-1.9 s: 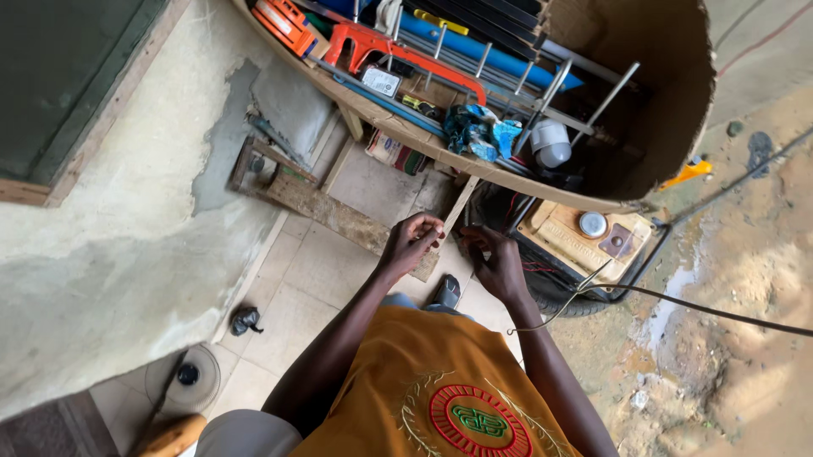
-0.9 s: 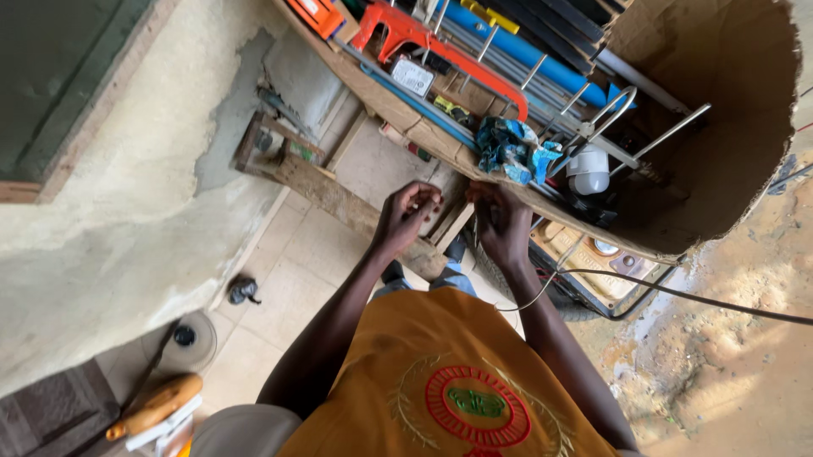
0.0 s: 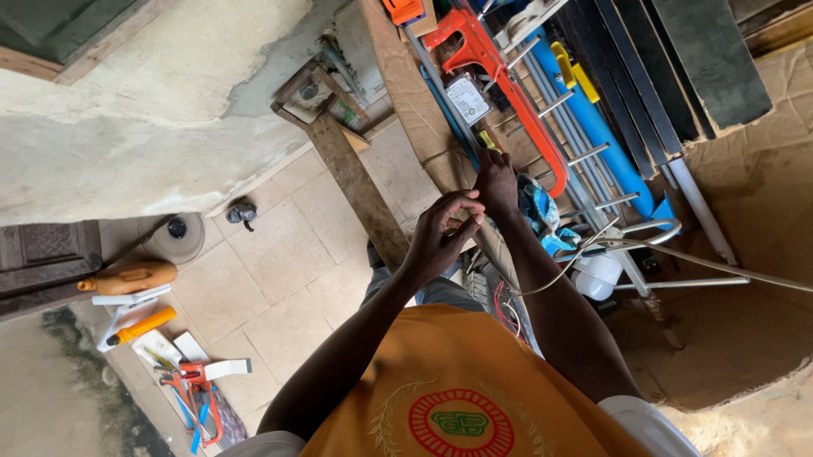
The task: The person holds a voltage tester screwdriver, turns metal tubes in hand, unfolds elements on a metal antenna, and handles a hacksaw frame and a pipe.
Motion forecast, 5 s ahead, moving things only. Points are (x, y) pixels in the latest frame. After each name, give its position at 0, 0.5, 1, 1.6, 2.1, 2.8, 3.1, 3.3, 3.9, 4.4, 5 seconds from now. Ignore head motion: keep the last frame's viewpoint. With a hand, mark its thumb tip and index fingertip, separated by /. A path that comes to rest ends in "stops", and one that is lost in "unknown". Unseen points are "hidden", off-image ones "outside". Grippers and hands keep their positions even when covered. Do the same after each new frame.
straight silver metal tube: (467, 135) (467, 141) (460, 140) (391, 177) (377, 255) (319, 273) (311, 302) (308, 321) (243, 391) outside outside
left hand: (480, 217)/(479, 207) (464, 215)/(465, 203) (468, 217)/(471, 208) (422, 221)/(431, 211) (357, 247)/(378, 242) (323, 302)/(334, 293) (360, 355)/(367, 345) (365, 372)/(370, 362) (283, 422)/(290, 411) outside outside
right hand: (480, 172)/(476, 147) (472, 167)/(481, 161) (478, 184)/(483, 179) (427, 232)/(425, 210) (372, 284)/(367, 262) (378, 336)/(383, 327) (378, 370)/(380, 356) (384, 384)/(386, 369) (341, 404)/(340, 394) outside/(260, 454) outside

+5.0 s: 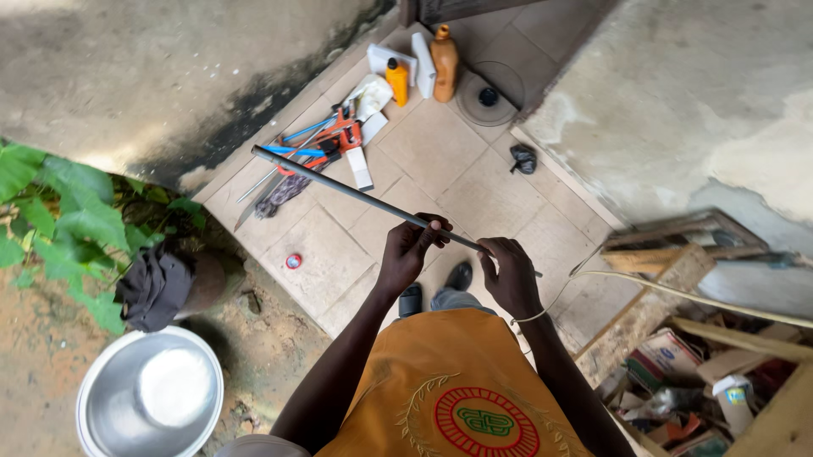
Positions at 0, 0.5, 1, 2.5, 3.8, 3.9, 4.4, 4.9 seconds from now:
straight silver metal tube: (399, 213) (346, 181) (347, 149) (241, 78) (242, 119) (243, 118) (274, 106) (274, 106)
left hand: (436, 224)/(446, 225) (374, 181)/(387, 181) (399, 154)/(404, 151) (268, 101)/(283, 107) (279, 111)/(293, 116) (278, 111)/(292, 117) (275, 91)/(287, 95) (269, 84)/(280, 86)
right hand: (482, 253)/(481, 241) (462, 202)/(461, 191) (461, 164)/(457, 154) (352, 74)/(347, 75) (315, 108)/(311, 105) (319, 103)/(315, 100) (336, 106)/(333, 104) (315, 98)/(312, 98)

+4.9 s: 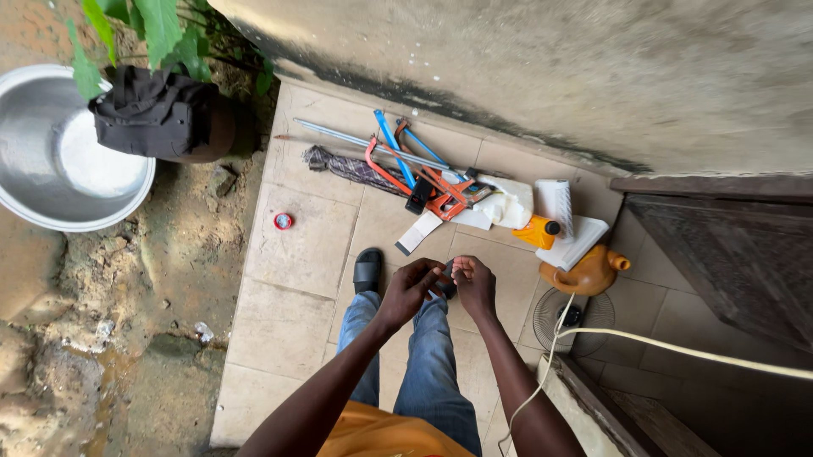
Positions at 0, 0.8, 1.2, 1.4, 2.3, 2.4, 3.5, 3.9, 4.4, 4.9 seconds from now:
left hand: (438, 270)/(444, 270) (454, 283)/(457, 278) (454, 301)/(455, 295) (464, 315)/(467, 307) (448, 394)/(446, 377) (422, 407)/(422, 390) outside outside outside outside
right hand: (457, 269)/(456, 262) (474, 300)/(473, 291) (487, 308)/(483, 297) (496, 328)/(493, 317) (480, 383)/(471, 373) (450, 399)/(442, 390) outside outside outside outside

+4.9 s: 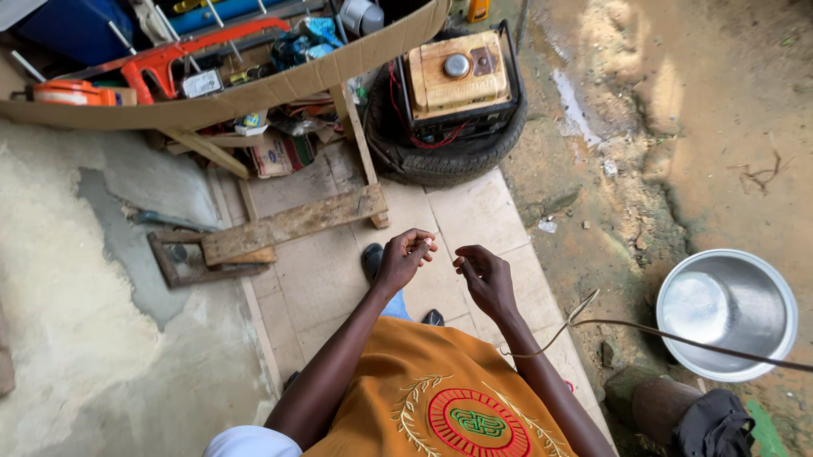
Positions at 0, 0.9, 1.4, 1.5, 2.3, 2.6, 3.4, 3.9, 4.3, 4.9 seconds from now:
metal antenna with cross rods: (216, 28) (216, 28) (216, 28) (216, 28) (216, 28) (216, 28) outside outside outside outside
large orange hacksaw frame: (197, 44) (197, 44) (197, 44) (197, 44) (197, 44) (197, 44) (197, 44) (206, 7) outside outside
left hand: (428, 241)/(434, 239) (359, 119)/(366, 120) (317, 69)/(323, 70) (311, 64)/(316, 67) (320, 26)/(326, 28) (328, 22)/(331, 23) (331, 26)/(334, 24) (324, 26)/(326, 25) outside outside
right hand: (461, 259)/(459, 254) (395, 130)/(388, 123) (355, 48)/(344, 45) (347, 39)/(338, 37) (351, 0)/(348, 1) outside outside outside outside outside

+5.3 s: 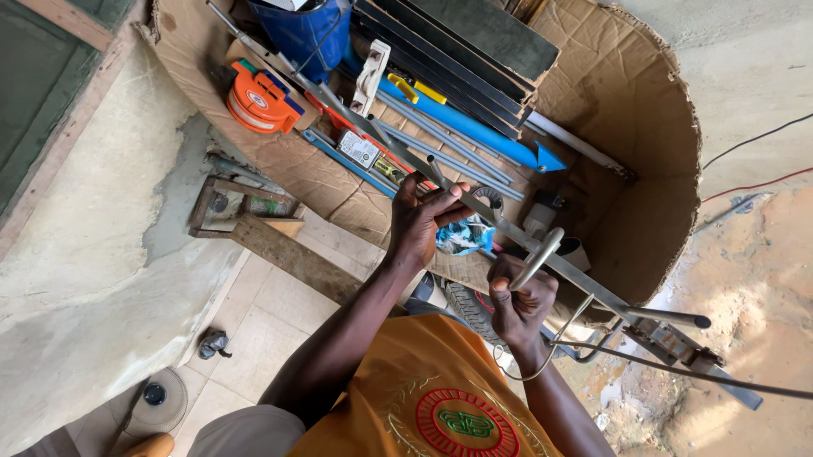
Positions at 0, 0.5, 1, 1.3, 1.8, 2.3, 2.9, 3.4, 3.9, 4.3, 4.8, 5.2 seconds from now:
metal antenna with cross rods: (480, 211) (479, 196) (467, 184) (486, 231) (496, 341) outside outside outside outside outside outside outside
left hand: (455, 190)/(443, 178) (469, 186)/(453, 170) (469, 179)/(449, 159) (477, 198)/(454, 180) (481, 248)/(470, 228) (471, 321)/(460, 307) (420, 362)/(417, 358) (422, 380)/(419, 382) (412, 405)/(414, 410) (357, 450)/(362, 449) outside outside
right hand: (494, 279)/(499, 297) (540, 268)/(522, 291) (559, 254)/(535, 281) (569, 286)/(542, 305) (584, 356)/(556, 364) (581, 423)/(548, 436) (522, 407)/(497, 410) (520, 424)/(499, 431) outside outside outside outside

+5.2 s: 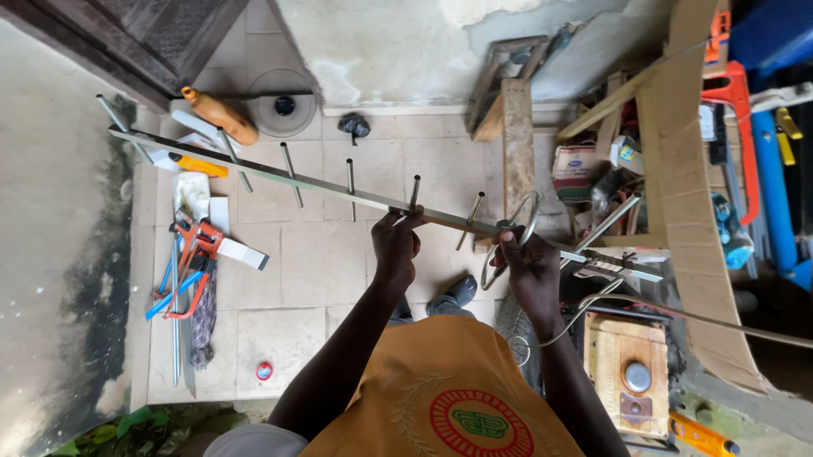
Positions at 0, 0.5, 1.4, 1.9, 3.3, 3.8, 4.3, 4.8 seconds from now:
metal antenna with cross rods: (417, 213) (265, 234) (188, 233) (150, 227) (51, 236) outside outside outside
left hand: (419, 207)/(418, 213) (262, 225)/(286, 232) (187, 217)/(209, 223) (144, 217)/(168, 215) (73, 220)/(80, 227) (60, 224)/(71, 232) (31, 231)/(29, 238) outside
right hand: (505, 234)/(496, 246) (371, 222)/(370, 227) (267, 178)/(268, 174) (219, 164)/(220, 157) outside outside outside outside

